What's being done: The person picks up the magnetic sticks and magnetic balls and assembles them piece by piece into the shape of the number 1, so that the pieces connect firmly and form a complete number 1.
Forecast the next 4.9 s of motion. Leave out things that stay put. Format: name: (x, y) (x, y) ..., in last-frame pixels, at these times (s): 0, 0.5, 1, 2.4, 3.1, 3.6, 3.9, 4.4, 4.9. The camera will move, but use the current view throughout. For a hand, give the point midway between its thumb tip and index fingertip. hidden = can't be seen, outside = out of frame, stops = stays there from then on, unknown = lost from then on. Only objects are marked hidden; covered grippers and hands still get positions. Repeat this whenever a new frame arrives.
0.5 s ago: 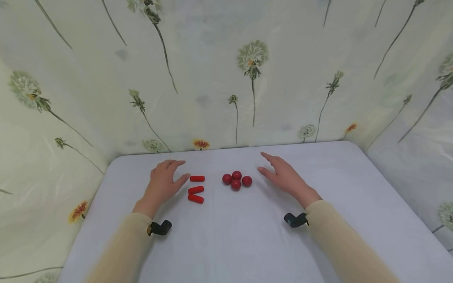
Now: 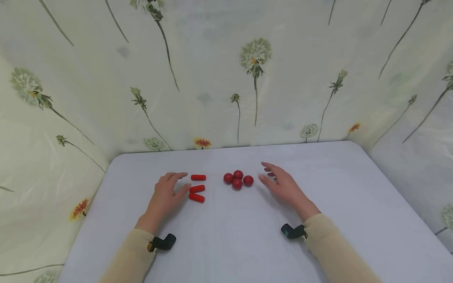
red magnetic stick: (197, 198) (197, 198) (197, 198) (197, 197) (198, 200) (201, 201) (210, 205) (215, 206) (222, 207)
red magnetic ball: (248, 181) (248, 181) (248, 180) (253, 185) (250, 187) (249, 188) (248, 188) (245, 192) (244, 193)
left hand: (199, 179) (204, 191) (205, 195) (205, 197) (207, 200) (212, 201) (220, 204) (224, 205) (231, 204)
right hand: (268, 169) (260, 176) (255, 180) (260, 183) (258, 186) (257, 187) (257, 188) (254, 191) (253, 191)

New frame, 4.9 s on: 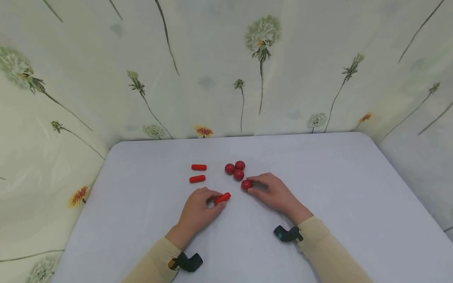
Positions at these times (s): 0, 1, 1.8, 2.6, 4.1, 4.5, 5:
red magnetic stick: (223, 199) (231, 198) (233, 198) (236, 204) stops
left hand: (232, 197) (240, 196) (241, 198) (244, 204) (244, 202) (241, 199) (237, 192)
right hand: (256, 184) (251, 187) stops

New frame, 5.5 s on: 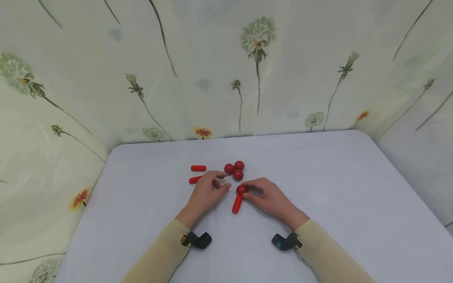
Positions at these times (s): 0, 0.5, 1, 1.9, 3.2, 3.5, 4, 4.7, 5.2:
red magnetic ball: (229, 169) (229, 169) (229, 169) (226, 171) (210, 188) (213, 191) (214, 193) (218, 201) (220, 205)
left hand: (237, 179) (237, 168) (238, 167) (236, 170) (222, 186) (223, 189) (225, 192) (228, 200) (230, 203)

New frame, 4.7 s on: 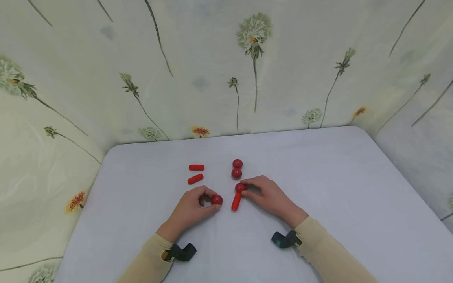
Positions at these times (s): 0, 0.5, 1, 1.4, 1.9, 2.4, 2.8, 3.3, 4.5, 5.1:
red magnetic ball: (217, 200) (219, 204) (219, 208) (222, 212) (223, 213) (226, 215) (227, 215) (229, 214) stops
left hand: (227, 199) (229, 202) (230, 206) (231, 211) (232, 213) (235, 215) (237, 215) (240, 214) (239, 213) (243, 212)

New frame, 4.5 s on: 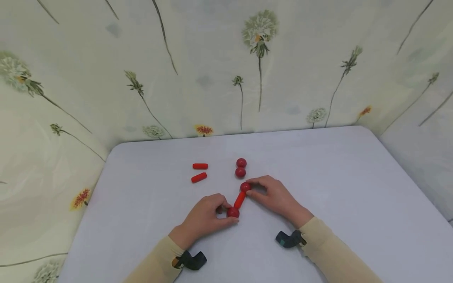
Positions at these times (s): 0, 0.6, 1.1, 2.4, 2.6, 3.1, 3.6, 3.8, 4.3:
red magnetic stick: (240, 200) (243, 199) (247, 196) (254, 192) (254, 191) (254, 192) (254, 192) (254, 192) hidden
red magnetic ball: (246, 187) (248, 186) (253, 184) (259, 180) (259, 180) (259, 181) (259, 181) (259, 180) hidden
red magnetic ball: (233, 213) (236, 212) (241, 208) (248, 204) (248, 204) (248, 205) (247, 205) (247, 204) hidden
left hand: (243, 212) (247, 211) (248, 207) (239, 178) (230, 173) (209, 169) (208, 176) stops
right hand: (255, 187) (258, 186) (263, 182) (269, 179) stops

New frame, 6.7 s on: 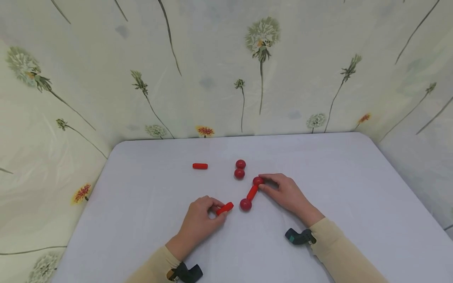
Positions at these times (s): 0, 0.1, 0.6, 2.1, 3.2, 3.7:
red magnetic stick: (225, 208) (226, 209) (231, 213) stops
left hand: (234, 207) (235, 208) (240, 212) stops

